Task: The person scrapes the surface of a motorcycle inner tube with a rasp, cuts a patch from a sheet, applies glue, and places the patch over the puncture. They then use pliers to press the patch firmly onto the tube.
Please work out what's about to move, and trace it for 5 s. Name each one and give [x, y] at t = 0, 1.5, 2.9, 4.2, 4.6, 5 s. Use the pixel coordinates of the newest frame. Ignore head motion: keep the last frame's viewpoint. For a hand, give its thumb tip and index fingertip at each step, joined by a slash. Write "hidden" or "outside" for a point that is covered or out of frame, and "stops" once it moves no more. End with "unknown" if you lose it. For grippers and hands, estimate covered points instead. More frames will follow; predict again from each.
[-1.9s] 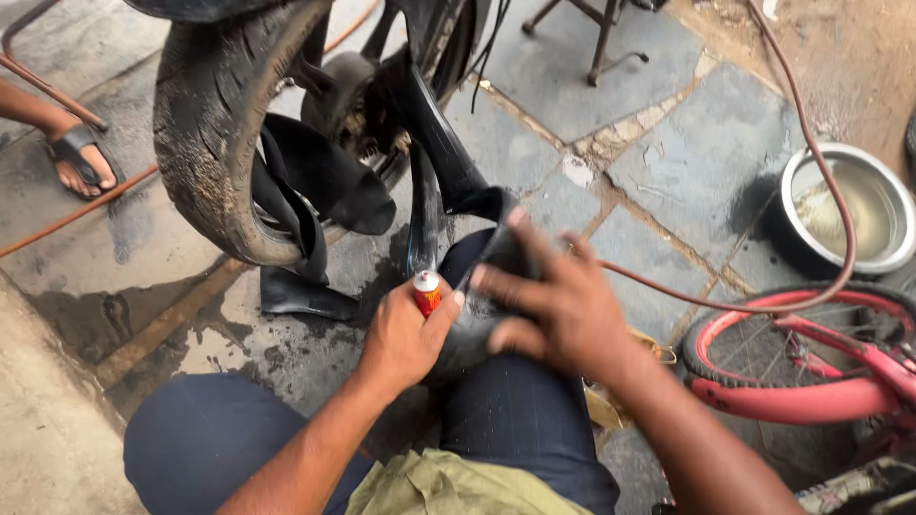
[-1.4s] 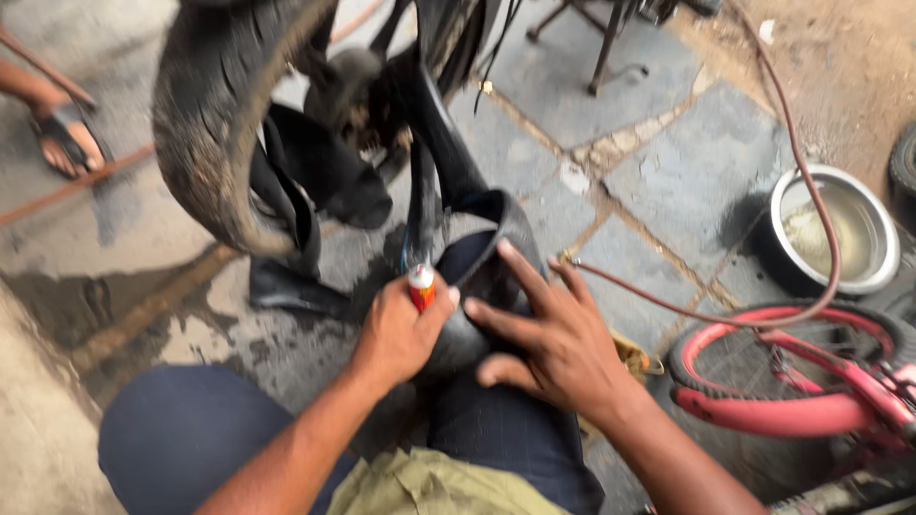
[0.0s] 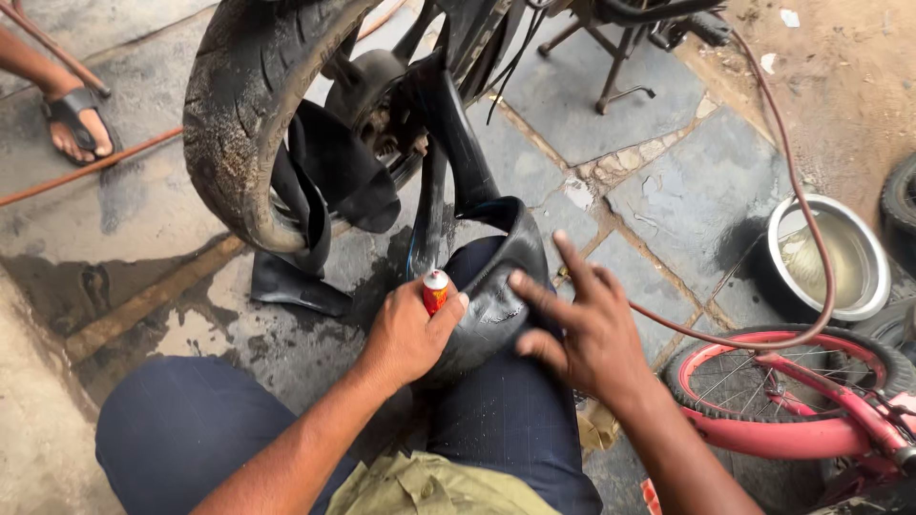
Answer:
black rubber inner tube: [515, 257] [514, 252] [512, 248] [507, 231] stops
red glue tube: [435, 293] [429, 288] [432, 288] [504, 409] [513, 415] [519, 410]
left hand: [462, 292]/[451, 299] [462, 291]/[449, 298] [463, 288]/[448, 297] [516, 436]/[513, 405] [517, 442]/[516, 400] [530, 438]/[537, 388]
right hand: [503, 343]/[506, 274] [504, 367]/[512, 294] [513, 375]/[512, 321] [547, 418]/[545, 399] [547, 401]/[559, 400] [552, 405]/[544, 361]

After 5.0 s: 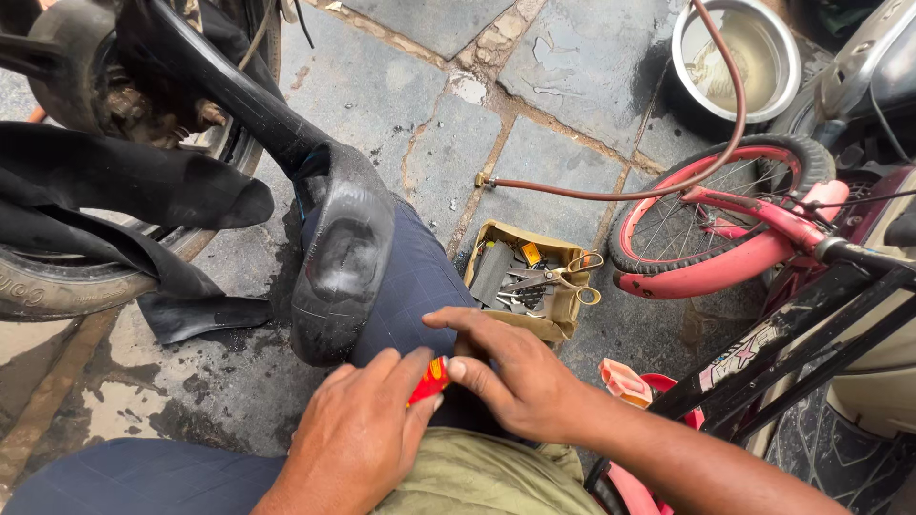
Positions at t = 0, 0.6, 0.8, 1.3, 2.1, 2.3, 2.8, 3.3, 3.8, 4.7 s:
red glue tube: [428, 381] [480, 322] [493, 308] stops
black repair patch with white lettering: hidden [313, 368] [318, 377] [309, 378] [316, 388] [317, 385] [325, 382] [329, 380] [336, 377] [325, 378]
blue patch backing film: hidden hidden hidden hidden hidden hidden hidden hidden [345, 381] [333, 364]
left hand: [440, 409]/[435, 355] [309, 372]/[303, 331] [303, 368]/[301, 356] [300, 378]/[296, 352] [320, 394]/[316, 353] [324, 390]/[316, 348] [325, 392]/[313, 354] [326, 399]/[325, 341] [327, 400]/[312, 327] [316, 384]/[323, 386]
right hand: [455, 366]/[436, 321] [542, 264]/[539, 229] [471, 270]/[464, 241] [351, 374]/[337, 320] [352, 394]/[333, 327] [354, 395]/[332, 330] [358, 399]/[324, 334] [359, 397]/[326, 338] [354, 390]/[328, 343] [349, 380]/[331, 326]

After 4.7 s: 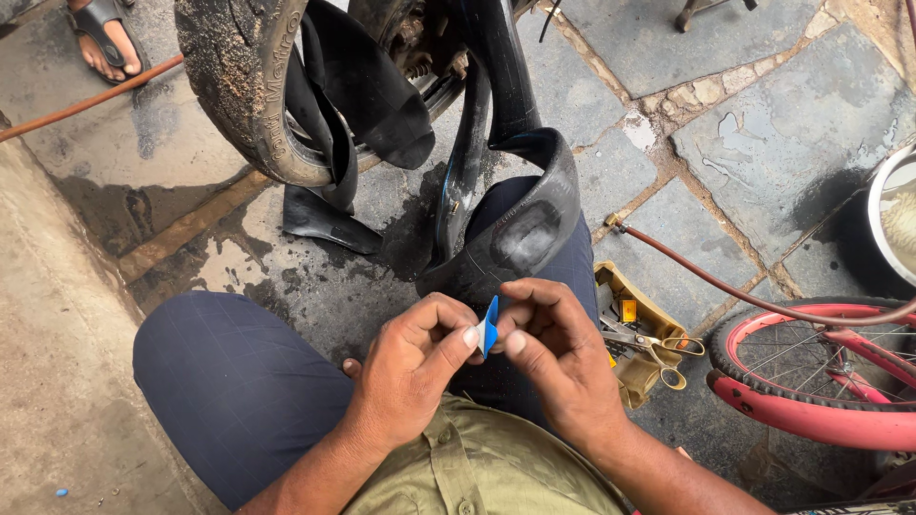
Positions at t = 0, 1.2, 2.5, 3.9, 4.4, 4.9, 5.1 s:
black rubber inner tube: [555, 183] [555, 183] [586, 200] [570, 210] [599, 226] [620, 233] [624, 226]
black repair patch with white lettering: [482, 333] [520, 331] [638, 296] [653, 338] [687, 366] [694, 369] [676, 362]
blue patch backing film: [491, 325] [644, 183] [630, 187] stops
left hand: [474, 335]/[475, 339] [484, 329]/[493, 337] [548, 336]/[558, 279] [523, 295]/[549, 311] [557, 294]/[587, 295] [572, 283]/[594, 304] [575, 289]/[595, 309]
right hand: [503, 345]/[506, 292] [677, 271]/[716, 228] [660, 315]/[709, 277] [680, 351]/[727, 314] [719, 378]/[778, 347] [731, 381]/[790, 342] [717, 370]/[775, 328]

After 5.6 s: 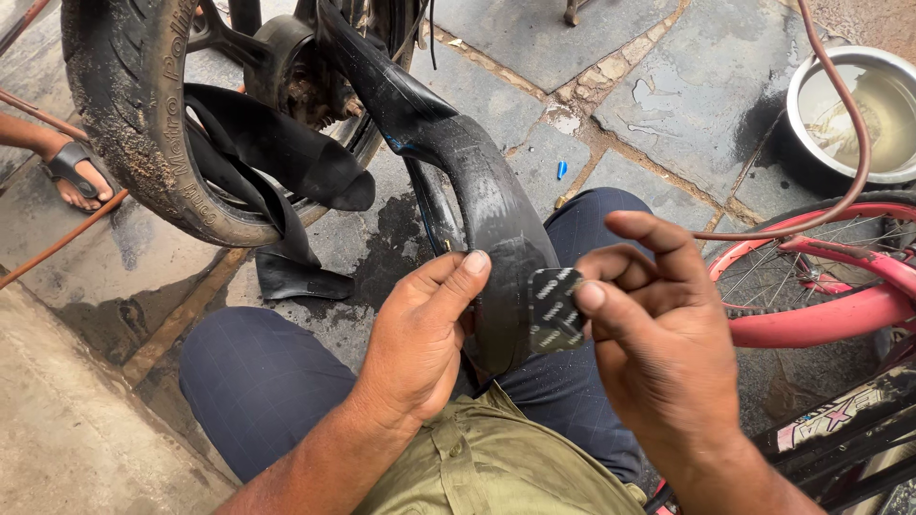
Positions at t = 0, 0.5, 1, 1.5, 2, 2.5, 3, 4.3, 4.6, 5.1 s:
black rubber inner tube: [484, 193] [480, 188] [482, 185] [476, 188] [471, 185] [458, 191] [452, 193] [453, 195] stops
black repair patch with white lettering: [555, 308] [578, 284] [522, 300] [515, 299] [506, 290] [483, 304] [478, 305] [476, 313] [479, 324] hidden
left hand: [478, 261]/[504, 275] [486, 275]/[503, 269] [471, 266]/[495, 275] [469, 268]/[494, 272] [468, 269]/[493, 275] [452, 272]/[481, 266] [451, 289]/[477, 273] [466, 332]/[465, 279] [467, 330]/[464, 278] [475, 307]/[487, 294]
right hand: [582, 290]/[613, 218] [597, 276]/[637, 219] [544, 287]/[570, 232] [539, 286]/[560, 232] [526, 284]/[551, 215] [478, 277]/[506, 182] [472, 303]/[484, 213] [479, 290]/[490, 217] [466, 298]/[486, 223] [478, 304]/[470, 246]

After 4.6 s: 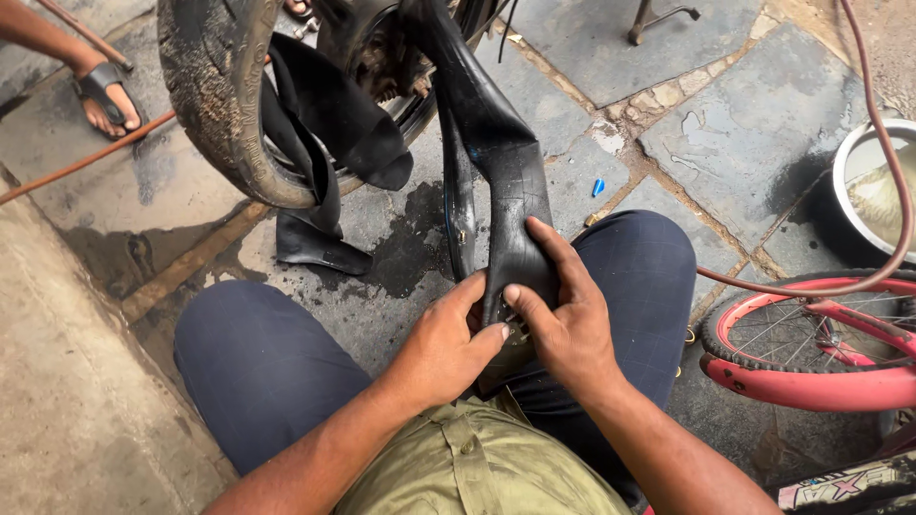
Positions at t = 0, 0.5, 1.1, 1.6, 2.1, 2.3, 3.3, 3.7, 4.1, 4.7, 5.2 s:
black rubber inner tube: [515, 193] [503, 196] [483, 194] [483, 201] [478, 207] [485, 198] [481, 195] [453, 219] [430, 164] [494, 167] [499, 159]
black repair patch with white lettering: [511, 323] hidden hidden hidden [491, 314] hidden hidden [425, 318] [400, 235] [475, 241] [467, 223]
left hand: [498, 327]/[502, 276] [502, 307]/[514, 296] [487, 300]/[503, 299] [482, 291]/[498, 289] [491, 288]/[506, 289] [495, 293]/[511, 293] [487, 297]/[497, 294] [432, 322]/[403, 330] [405, 217]/[402, 217] [480, 230]/[467, 186] [451, 221]/[475, 186]
right hand: [505, 296]/[534, 224] [509, 303]/[509, 245] [486, 315]/[481, 259] [507, 308]/[506, 254] [509, 316]/[496, 287] [504, 314]/[496, 311] [487, 320]/[480, 306] [577, 282]/[572, 257] [624, 325]/[630, 323] [602, 313]/[606, 313] [609, 313]/[594, 294]

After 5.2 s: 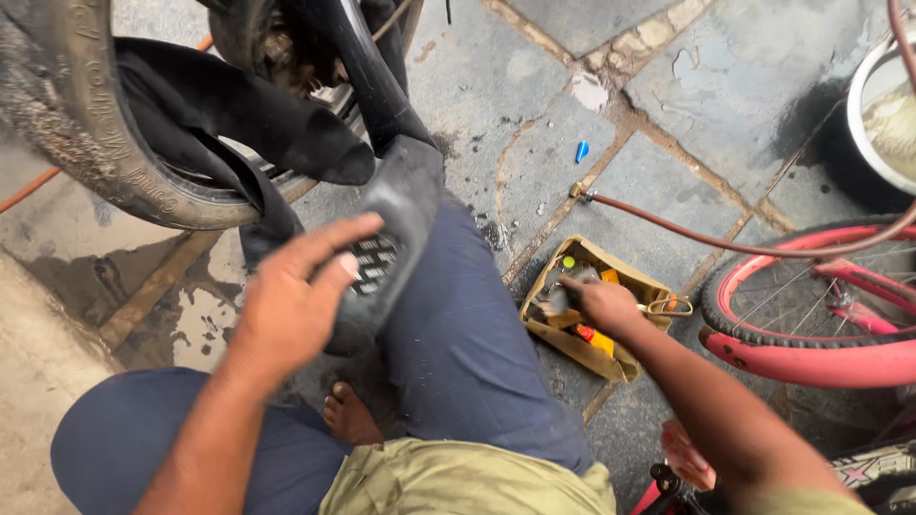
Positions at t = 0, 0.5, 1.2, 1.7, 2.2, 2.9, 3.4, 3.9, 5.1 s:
black rubber inner tube: [404, 186] [380, 243] [356, 245] [385, 216] [339, 223] [358, 223] [355, 220] [372, 223] [364, 230]
black repair patch with white lettering: [372, 265] [382, 340] hidden hidden hidden [348, 313] stops
grey rasp block with wooden core: [561, 298] [608, 196] [373, 440] [373, 331] [360, 315] hidden hidden hidden hidden
brass-handled scissors: [661, 308] [661, 308] [661, 308] [661, 308] [661, 308] [661, 308] [661, 308] [674, 339] [394, 322]
left hand: [353, 264]/[378, 220] [376, 331]/[394, 297] [374, 448]/[387, 408] [363, 333]/[357, 324] [341, 300]/[341, 303] [347, 318]/[357, 289] stops
right hand: [580, 304]/[563, 283] [590, 233]/[619, 208] [257, 72]/[313, 115] [439, 175]/[472, 134] [366, 321]/[360, 286] [391, 319]/[390, 307] [629, 164]/[636, 145] [613, 332]/[616, 322] [428, 314]/[425, 315]

